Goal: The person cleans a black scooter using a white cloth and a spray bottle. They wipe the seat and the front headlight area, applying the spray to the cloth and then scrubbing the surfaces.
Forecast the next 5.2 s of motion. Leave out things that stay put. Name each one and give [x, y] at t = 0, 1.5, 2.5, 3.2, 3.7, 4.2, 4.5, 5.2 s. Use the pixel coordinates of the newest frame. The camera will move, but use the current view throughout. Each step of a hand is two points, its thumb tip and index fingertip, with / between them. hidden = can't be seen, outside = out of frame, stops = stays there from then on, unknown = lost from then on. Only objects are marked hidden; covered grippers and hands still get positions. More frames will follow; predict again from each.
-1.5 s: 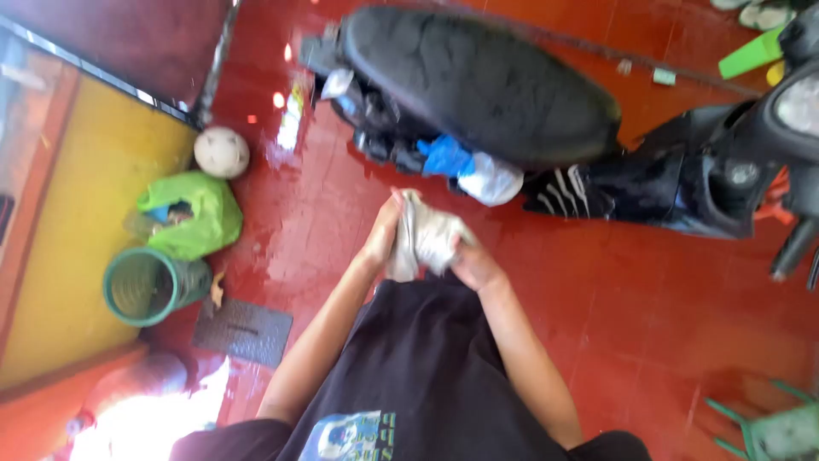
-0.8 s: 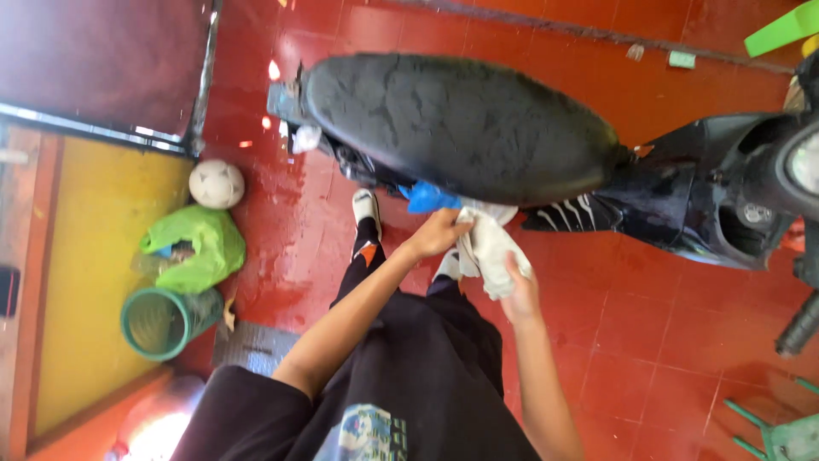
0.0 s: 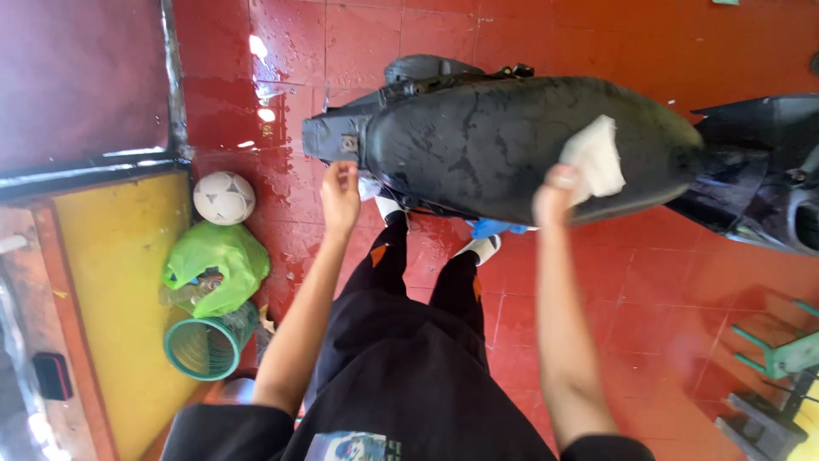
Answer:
white cloth: [594, 160] [540, 72] [512, 182] [630, 268] [479, 183] [681, 217] [685, 137] [688, 188]
left hand: [354, 168]/[357, 166] [392, 155]/[385, 126] [389, 168]/[389, 154] [471, 171]/[475, 128] [490, 132]/[488, 109] [506, 118]/[500, 98] [508, 117]/[508, 93] [504, 122]/[504, 98]
right hand: [560, 166]/[572, 162] [502, 97]/[517, 70] [478, 194]/[487, 175] [623, 269]/[637, 268] [459, 211]/[464, 192] [694, 217]/[699, 238] [666, 144]/[684, 125] [727, 185]/[729, 175]

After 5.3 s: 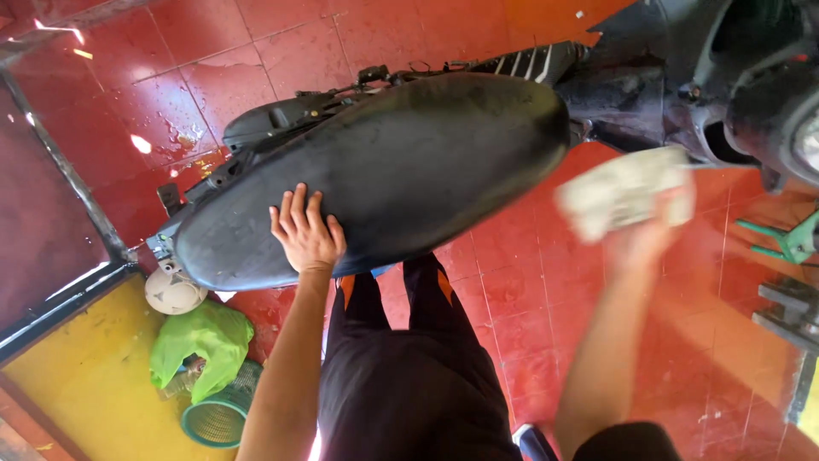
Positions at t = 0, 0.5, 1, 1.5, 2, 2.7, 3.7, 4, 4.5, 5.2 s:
white cloth: [624, 191] [368, 100] [543, 165] [462, 73] [326, 175] [395, 153] [375, 266] [435, 305] [551, 166] [331, 304]
left hand: [332, 216]/[320, 192] [331, 213]/[319, 190] [330, 209]/[318, 185] [333, 206]/[323, 180] [337, 214]/[326, 191] [343, 209]/[331, 183] [343, 217]/[332, 191] [342, 216]/[331, 190] [352, 241]/[326, 210] [169, 352]/[201, 326]
right hand: [678, 184]/[679, 172] [344, 148]/[341, 131] [573, 168]/[587, 152] [450, 93]/[449, 84] [387, 171]/[374, 155] [388, 213]/[368, 163] [382, 305]/[383, 301] [465, 281]/[451, 281] [490, 204]/[511, 178] [366, 291]/[355, 284]

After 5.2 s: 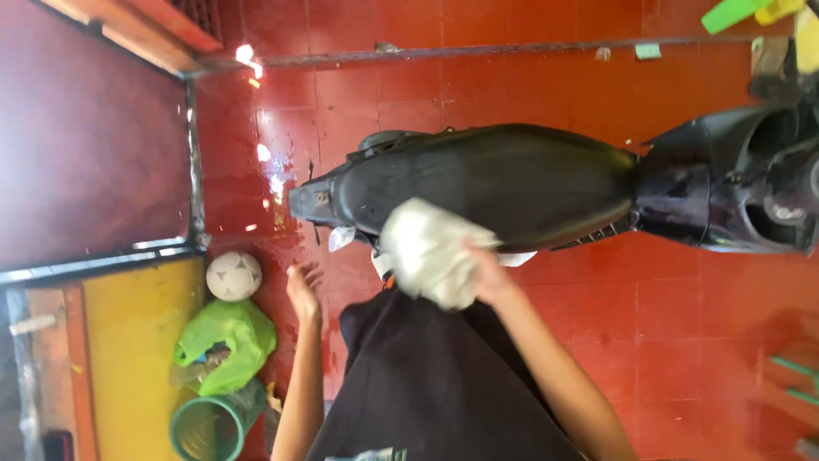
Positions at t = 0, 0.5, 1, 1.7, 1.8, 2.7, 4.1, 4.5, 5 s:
white cloth: [433, 251] [504, 196] [345, 240] [353, 226] [352, 229] [422, 254] [553, 135] [399, 184] [519, 221]
left hand: [289, 267]/[311, 260] [316, 244]/[330, 241] [285, 248]/[310, 242] [273, 215]/[311, 202] [269, 226]/[302, 205] [393, 268]/[390, 285] [413, 242]/[398, 225] [413, 283]/[392, 271] [387, 225]/[372, 208]
right hand: [464, 244]/[454, 241] [490, 187]/[505, 192] [360, 243]/[355, 225] [391, 252]/[385, 212] [393, 255]/[386, 212] [440, 272]/[443, 217] [533, 144]/[554, 140] [403, 210]/[386, 194] [535, 219]/[522, 210]

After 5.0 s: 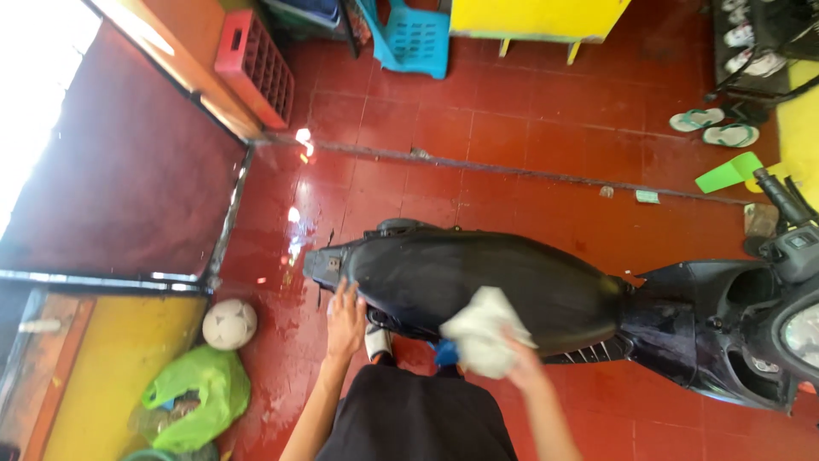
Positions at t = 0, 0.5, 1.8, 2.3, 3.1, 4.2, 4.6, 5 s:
white cloth: [486, 332] [509, 311] [371, 229] [434, 329] [335, 262] [431, 347] [504, 274] [364, 234]
left hand: [364, 301]/[356, 284] [355, 278]/[350, 260] [270, 260]/[285, 264] [337, 233]/[333, 217] [319, 228]/[321, 226] [358, 253]/[363, 241] [359, 256]/[360, 241] [352, 268]/[361, 248]
right hand: [501, 333]/[492, 323] [506, 296]/[497, 313] [358, 238]/[358, 219] [414, 348]/[417, 339] [329, 280]/[324, 260] [425, 342]/[432, 335] [486, 279]/[503, 271] [356, 245]/[365, 239]

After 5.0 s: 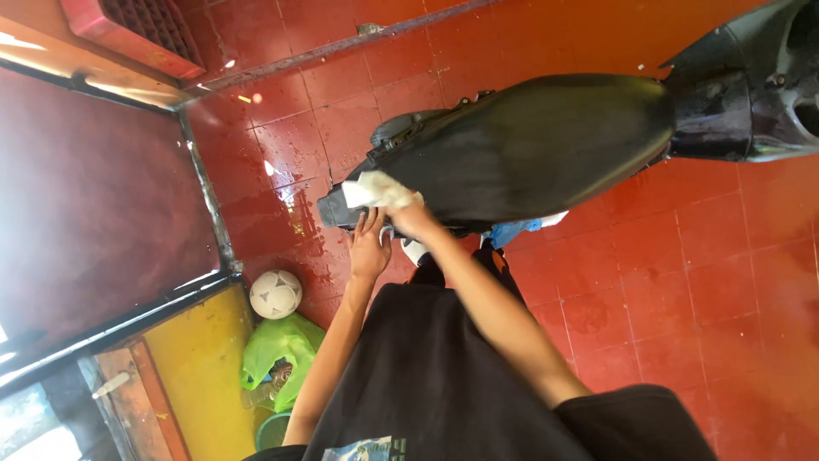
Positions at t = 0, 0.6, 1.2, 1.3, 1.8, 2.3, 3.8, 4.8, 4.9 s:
white cloth: [379, 192] [484, 220] [630, 234] [662, 196] [536, 212] [686, 219] [521, 126] [563, 208] [495, 241]
left hand: [388, 236]/[384, 210] [447, 212]/[439, 183] [453, 235]/[427, 183] [451, 241]/[426, 186] [448, 240]/[422, 186] [451, 243]/[423, 190] [450, 234]/[429, 181] [457, 229]/[436, 173] [460, 226]/[438, 171]
right hand: [378, 208]/[383, 196] [467, 250]/[479, 225] [622, 223]/[629, 227] [641, 200]/[659, 202] [537, 243]/[526, 212] [667, 200]/[689, 211] [498, 148]/[507, 116] [552, 237]/[554, 214] [473, 270]/[481, 256]

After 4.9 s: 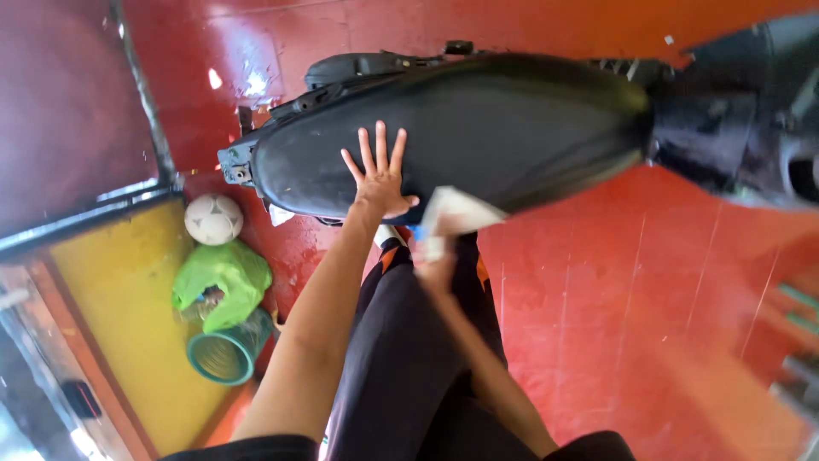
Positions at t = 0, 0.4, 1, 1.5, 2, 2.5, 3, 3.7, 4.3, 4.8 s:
white cloth: [454, 218] [399, 270] [261, 256] [449, 283] [480, 256] [319, 294] [604, 226] [313, 229] [665, 96] [313, 89]
left hand: [414, 199]/[399, 130] [392, 179]/[385, 138] [284, 317]/[274, 303] [323, 256]/[319, 249] [367, 205]/[360, 210] [367, 204]/[360, 204] [359, 197]/[351, 199] [361, 231]/[353, 222] [397, 179]/[336, 135] [395, 178]/[343, 147]
right hand: [424, 244]/[436, 231] [420, 267]/[426, 255] [267, 255]/[277, 239] [458, 274]/[455, 260] [474, 246]/[472, 244] [342, 293]/[345, 276] [573, 224]/[580, 225] [319, 220]/[321, 199] [624, 109]/[647, 93] [319, 126]/[292, 103]

